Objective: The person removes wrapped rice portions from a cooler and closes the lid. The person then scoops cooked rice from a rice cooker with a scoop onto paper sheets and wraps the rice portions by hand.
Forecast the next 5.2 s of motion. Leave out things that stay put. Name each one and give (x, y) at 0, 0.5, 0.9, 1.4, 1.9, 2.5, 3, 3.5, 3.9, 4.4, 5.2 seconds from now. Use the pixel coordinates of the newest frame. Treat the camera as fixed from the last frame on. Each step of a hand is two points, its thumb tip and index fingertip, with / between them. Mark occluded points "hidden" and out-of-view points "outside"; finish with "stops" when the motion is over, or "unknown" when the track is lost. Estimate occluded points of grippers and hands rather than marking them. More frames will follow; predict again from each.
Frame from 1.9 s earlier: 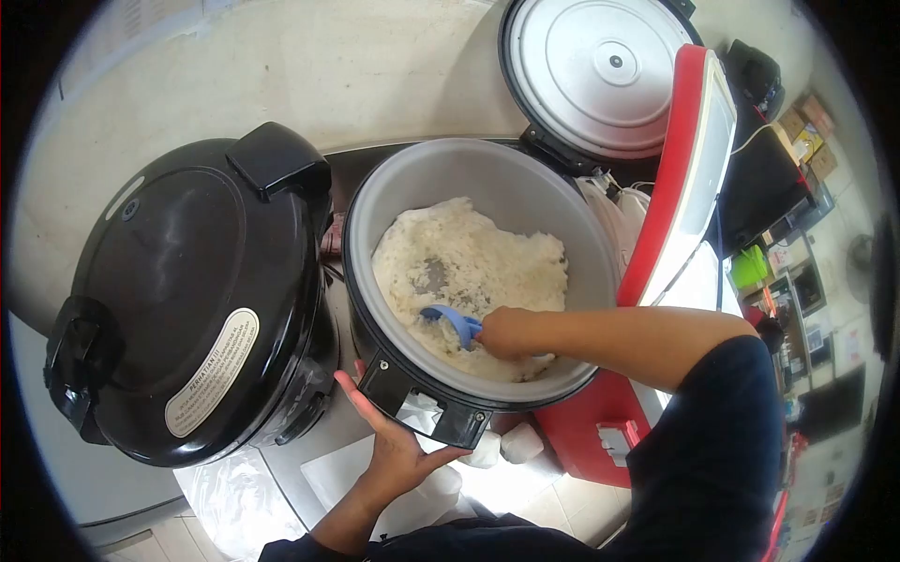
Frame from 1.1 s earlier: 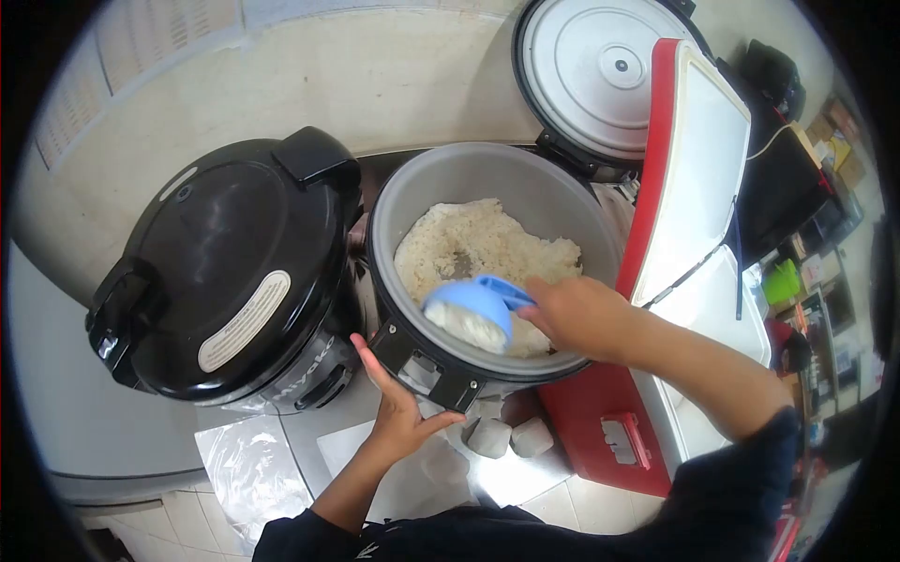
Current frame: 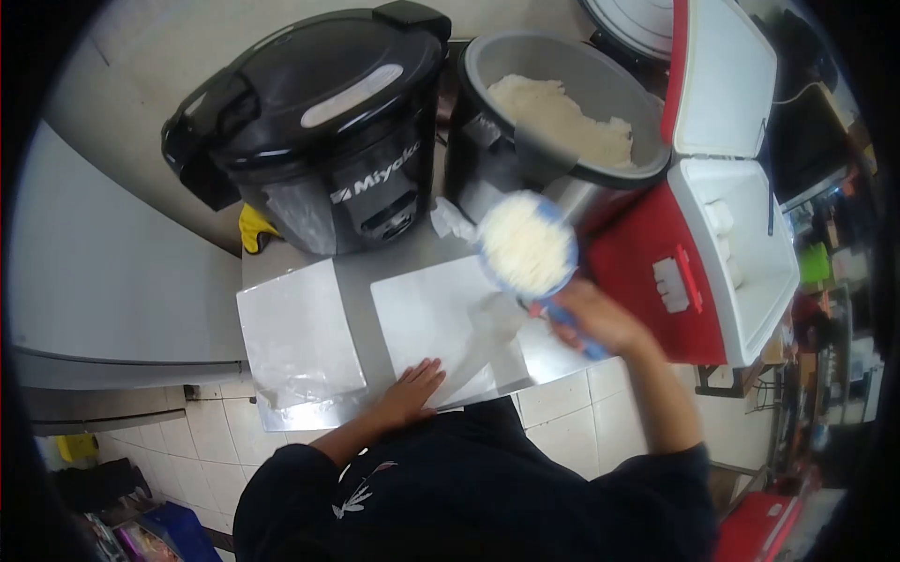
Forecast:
blue plastic rice scoop: (534, 260) (456, 336) (453, 321) (560, 81) (552, 134) stops
paper-wrapped rice portion: (495, 315) (495, 315) (495, 315) (495, 315) (517, 303) stops
rice portion with white wrapping paper: (443, 326) (443, 326) (443, 326) (443, 326) (444, 330) (439, 363) (436, 358) (447, 354) (444, 352) (455, 351) (449, 365)
left hand: (435, 411)/(442, 375) (429, 408)/(445, 391) (427, 404)/(442, 387) (440, 380)/(443, 373) (446, 373)/(448, 367) (429, 412)/(430, 413) (403, 356)/(395, 358) (415, 341)/(422, 313) (444, 334)/(444, 315) (436, 367)/(434, 364) (427, 394)/(439, 375)
right hand: (551, 286)/(539, 313) (469, 359)/(483, 350) (443, 354)/(473, 349) (560, 141)/(598, 135) (487, 315)/(489, 283) (443, 404)/(437, 391) (491, 363)/(497, 363) (447, 403)/(439, 379) (452, 403)/(442, 378) (450, 391)/(441, 369) (463, 383)/(466, 351)

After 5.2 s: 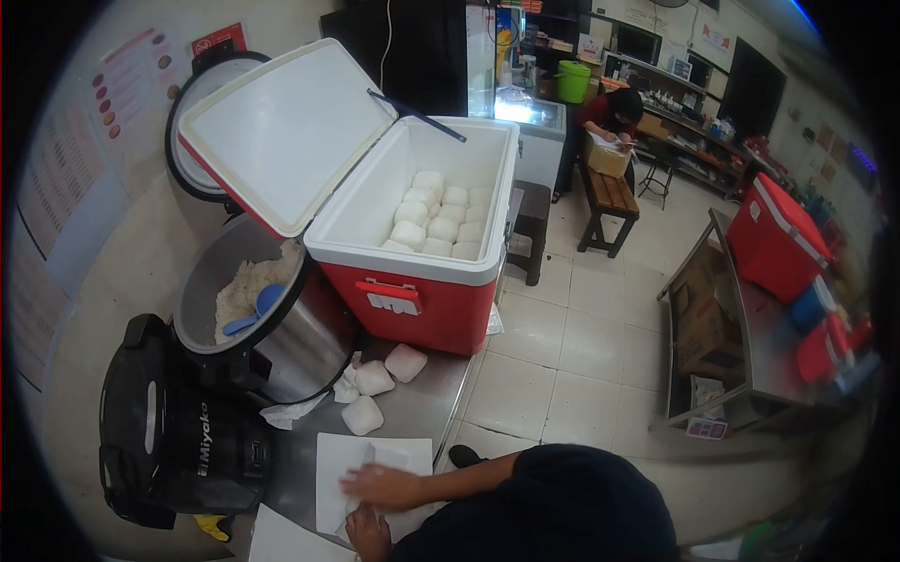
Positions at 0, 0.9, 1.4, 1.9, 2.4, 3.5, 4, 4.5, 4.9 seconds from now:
blue plastic rice scoop: (263, 305) (263, 305) (263, 305) (263, 305) (263, 305) (274, 297) (274, 317) (260, 338) (243, 326)
rice portion with white wrapping paper: (368, 495) (360, 499) (366, 496) (356, 484) (322, 445) (323, 427) stops
left hand: (382, 522)/(370, 506) (356, 513)/(347, 517) (365, 520)/(360, 518) (349, 483)/(341, 482) (377, 481)/(336, 469) (233, 420)/(229, 411) (205, 377)/(189, 359) (204, 369)/(191, 354) (201, 364)/(182, 353)
right hand: (379, 498)/(349, 482) (361, 478)/(355, 469) (383, 488)/(366, 476) (368, 497)/(361, 466) (327, 455)/(312, 426) (249, 283)/(246, 283) (266, 296)/(267, 288) (254, 320)/(259, 313) (241, 309)/(248, 295)

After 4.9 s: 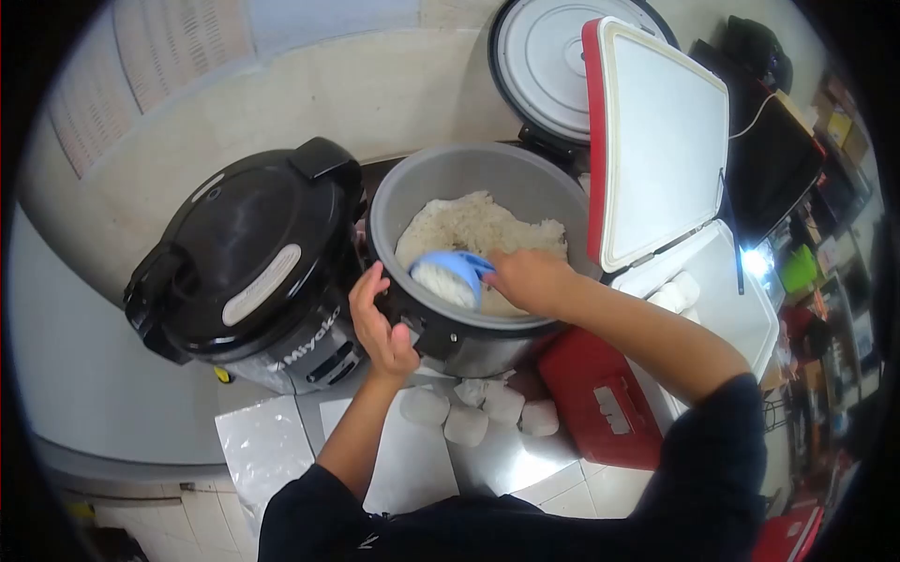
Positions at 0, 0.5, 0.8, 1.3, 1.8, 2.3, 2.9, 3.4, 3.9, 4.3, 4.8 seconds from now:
blue plastic rice scoop: (454, 275) (493, 268) (403, 437) (388, 465) (385, 426) (478, 279) (463, 276) stops
rice portion with white wrapping paper: (425, 406) (425, 406) (425, 406) (425, 406) (425, 406) (425, 406) (444, 402) (444, 410) stops
rice portion with white wrapping paper: (401, 457) (401, 457) (401, 457) (401, 457) (401, 457) (401, 457) (401, 457) (383, 450) stops
left hand: (402, 324)/(375, 271) (387, 470)/(382, 455) (380, 530)/(374, 501) (369, 528)/(371, 509) (370, 518)/(375, 501) (369, 506)/(370, 500) (371, 510)/(382, 498) (368, 508)/(370, 502) (366, 504)/(369, 495) (361, 497)/(369, 474) (365, 500)/(372, 476)
right hand: (487, 282)/(503, 270) (513, 332)/(518, 351) (418, 464)/(423, 476) (386, 491)/(402, 475) (382, 464)/(400, 441) (456, 281)/(466, 265) (438, 417)/(434, 383) (395, 508)/(390, 499) (385, 501)/(386, 500) stops

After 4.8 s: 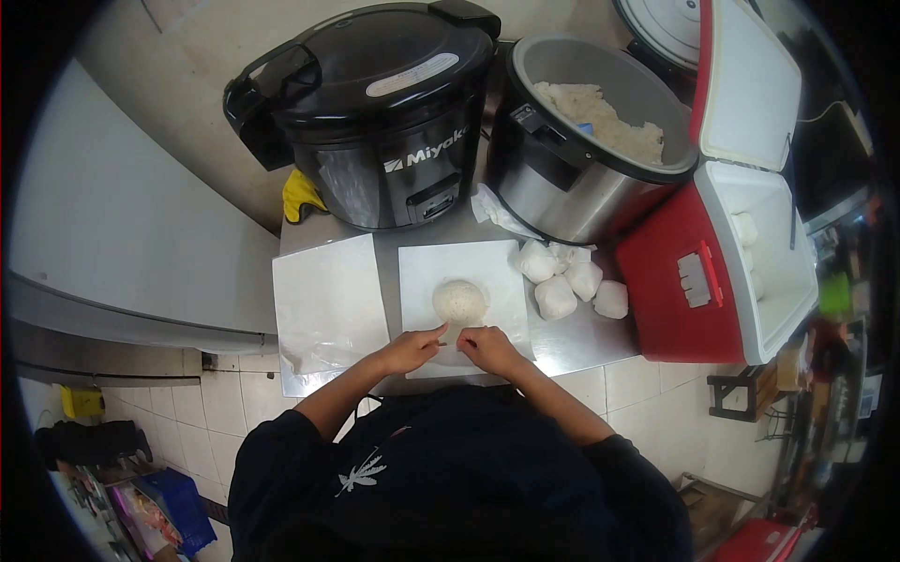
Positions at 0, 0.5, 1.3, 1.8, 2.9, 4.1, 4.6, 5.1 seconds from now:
rice portion with white wrapping paper: (460, 303) (458, 308) (449, 326) (458, 317) (449, 328) (449, 329) (463, 315) (493, 279)
left hand: (435, 347)/(448, 322) (430, 350)/(435, 344) (428, 314)/(429, 291) (452, 304)/(456, 295) (417, 344)/(419, 340) (427, 342)/(426, 332) (466, 314)/(457, 309) (488, 349)/(497, 329)
right hand: (460, 343)/(464, 345) (489, 344)/(490, 338) (466, 362)/(459, 331) (463, 352)/(454, 328) (486, 331)/(483, 320) (460, 359)/(476, 314) (463, 343)/(481, 310) (494, 281)/(507, 263)

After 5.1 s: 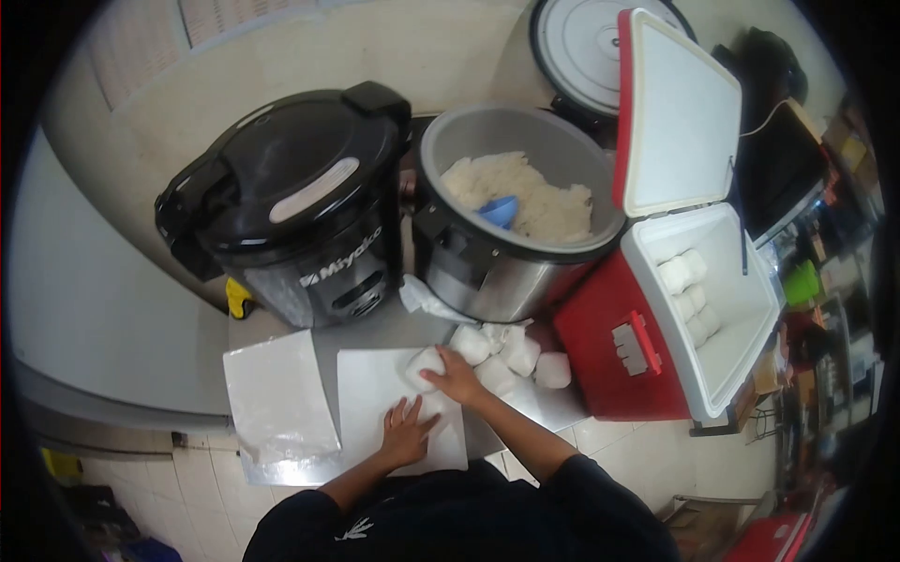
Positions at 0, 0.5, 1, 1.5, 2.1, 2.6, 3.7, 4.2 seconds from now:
blue plastic rice scoop: (496, 212) (496, 212) (500, 180) (514, 220) (484, 202) (506, 192) (511, 209) (517, 272)
left hand: (429, 435)/(436, 415) (417, 353)/(422, 344) (413, 248)/(417, 235) (459, 223)/(460, 201) (457, 223)/(452, 198) (458, 222)/(432, 180) (457, 219)/(427, 178) (382, 396)/(383, 392)
right hand: (426, 372)/(439, 352) (512, 181)/(523, 183) (515, 194)/(525, 195) (545, 225)/(549, 223) (513, 212)/(527, 215) (529, 203)/(540, 198) (535, 217)/(546, 222) (537, 305)/(544, 333)

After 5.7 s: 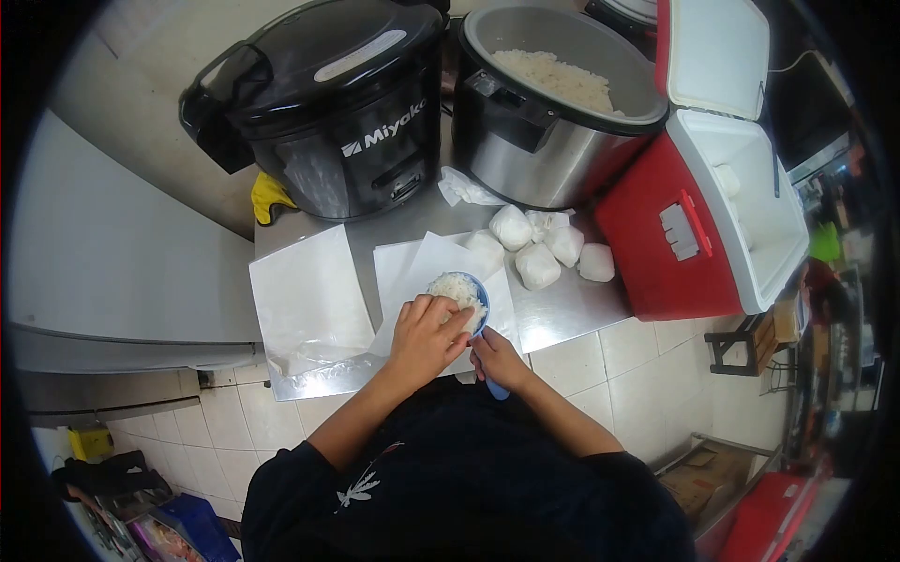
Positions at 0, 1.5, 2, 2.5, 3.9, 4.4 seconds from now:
blue plastic rice scoop: (461, 305) (467, 304) (465, 302) (457, 304) (471, 295) (524, 274)
left hand: (466, 335)/(468, 316) (421, 306)/(417, 295) (476, 321)/(466, 307) (458, 318)/(451, 312) (291, 303)/(290, 304) (482, 357)/(482, 330)
right hand: (474, 336)/(468, 346) (481, 327)/(475, 335) (476, 329)/(476, 339) (469, 331)/(468, 343) (481, 321)/(475, 333) (523, 303)/(515, 317)

